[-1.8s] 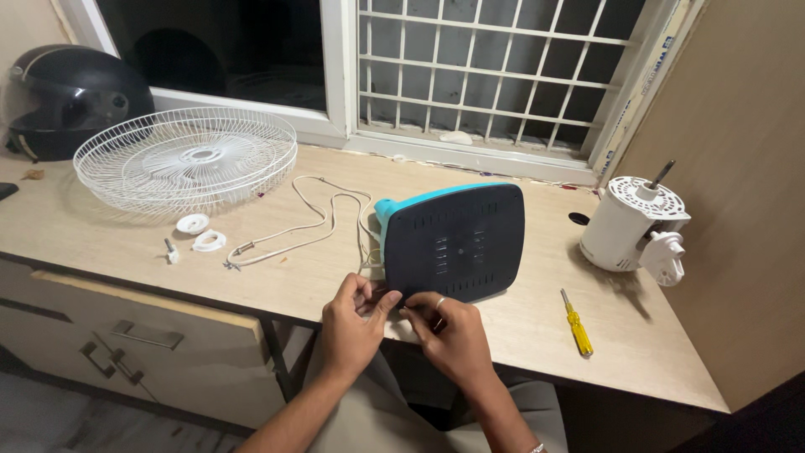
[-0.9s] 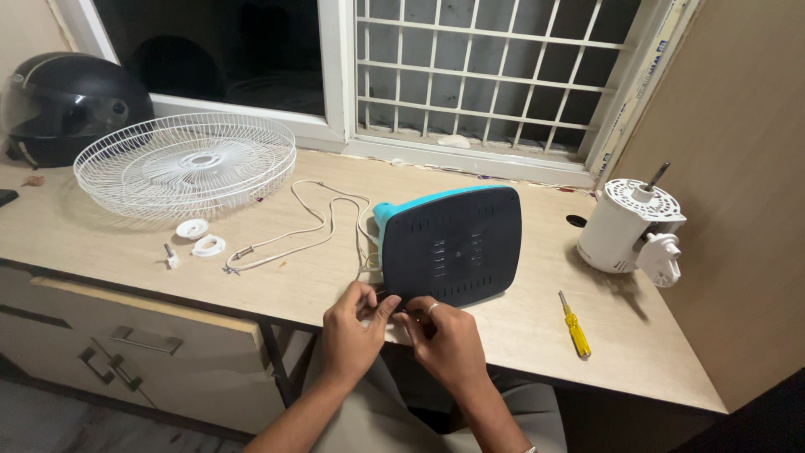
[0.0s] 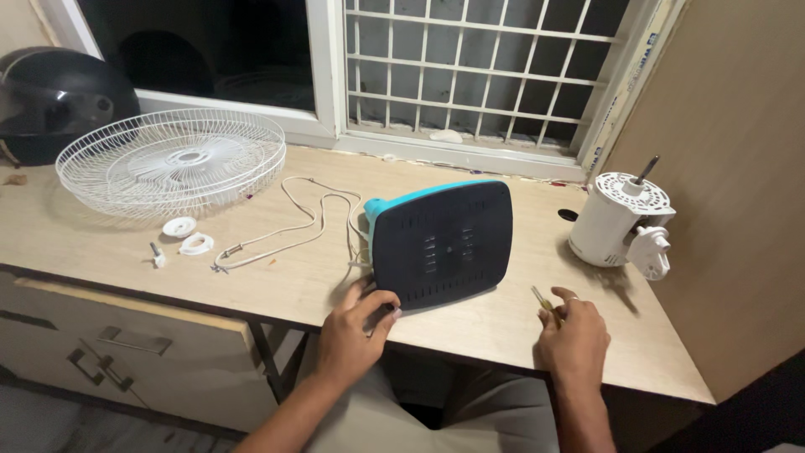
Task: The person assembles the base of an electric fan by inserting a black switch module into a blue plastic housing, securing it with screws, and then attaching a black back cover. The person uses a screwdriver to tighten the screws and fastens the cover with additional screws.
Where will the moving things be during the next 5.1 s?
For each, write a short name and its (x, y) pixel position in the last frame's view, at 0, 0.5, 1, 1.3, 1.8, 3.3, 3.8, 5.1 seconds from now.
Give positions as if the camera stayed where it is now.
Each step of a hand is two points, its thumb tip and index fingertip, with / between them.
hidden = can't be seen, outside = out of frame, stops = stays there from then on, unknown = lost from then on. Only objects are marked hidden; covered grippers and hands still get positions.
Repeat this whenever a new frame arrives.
blue fan base with black cover: (440, 245) (456, 232) stops
yellow screwdriver: (550, 310) (469, 313) (449, 312) (448, 313) (444, 313) (440, 310) (450, 305) (446, 300)
small metal screw: (398, 312) hidden hidden hidden hidden hidden (412, 288) (415, 292)
left hand: (396, 313)/(395, 303) (416, 297)/(415, 282) (412, 296)/(414, 283) (412, 296)/(414, 283) (412, 295)/(415, 282) (408, 293)/(412, 281) (405, 290)/(401, 272) (410, 296)/(399, 270)
right hand: (542, 313)/(554, 293) (457, 317)/(462, 299) (440, 306)/(440, 300) (440, 308)/(440, 302) (433, 313)/(439, 292) (428, 310)/(436, 298) (441, 299)/(444, 299) (448, 293)/(451, 310)

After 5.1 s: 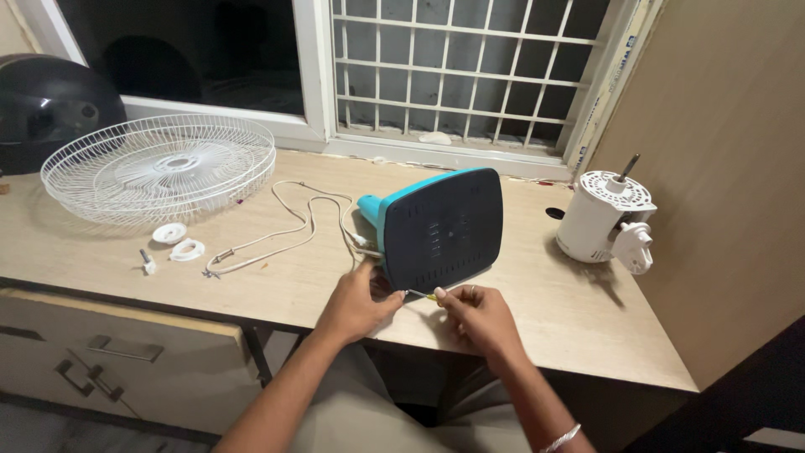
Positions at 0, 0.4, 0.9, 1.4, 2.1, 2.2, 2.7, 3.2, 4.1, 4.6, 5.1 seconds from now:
yellow screwdriver: (435, 298) (450, 300) (441, 307) (441, 306) (433, 310) (436, 313) (440, 311) (441, 310) (437, 312) (437, 312) (447, 314)
right hand: (438, 292)/(441, 309) (440, 303)/(444, 297) (441, 306)/(443, 305) (438, 306)/(444, 303) (431, 319)/(433, 305) (430, 318)/(435, 308) (431, 316)/(434, 306) (434, 307)/(437, 304) (431, 307)/(441, 312) (431, 322)/(436, 309) (437, 309)/(445, 311)

